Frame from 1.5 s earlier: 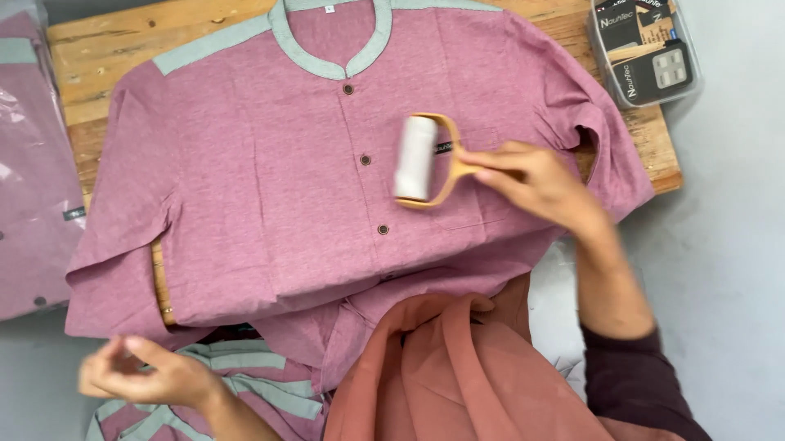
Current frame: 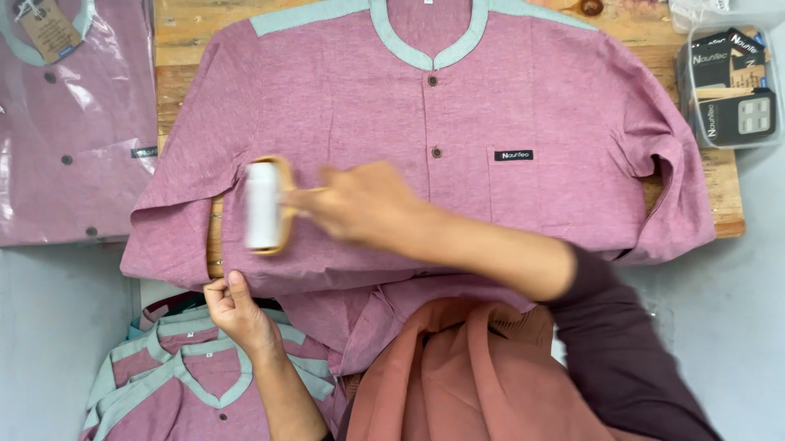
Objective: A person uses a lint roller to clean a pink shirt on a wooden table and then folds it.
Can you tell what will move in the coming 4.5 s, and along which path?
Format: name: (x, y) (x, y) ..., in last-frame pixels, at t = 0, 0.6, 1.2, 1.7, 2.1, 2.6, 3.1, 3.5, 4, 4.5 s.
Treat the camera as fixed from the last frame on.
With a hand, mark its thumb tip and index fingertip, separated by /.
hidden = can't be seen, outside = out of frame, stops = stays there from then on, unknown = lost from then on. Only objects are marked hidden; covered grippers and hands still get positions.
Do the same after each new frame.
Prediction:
yellow-handled lint roller: (276, 205) (364, 136) (410, 171) (302, 24) (550, 182) (514, 25) (651, 231) (531, 175) (757, 140) (767, 96)
right hand: (303, 212)/(291, 206) (404, 155)/(378, 123) (440, 211)/(425, 169) (331, 50)/(313, 19) (581, 221)/(569, 195) (533, 59)/(524, 32) (693, 269)/(680, 241) (565, 201)/(548, 183) (750, 188)/outside (574, 239)/(561, 225)

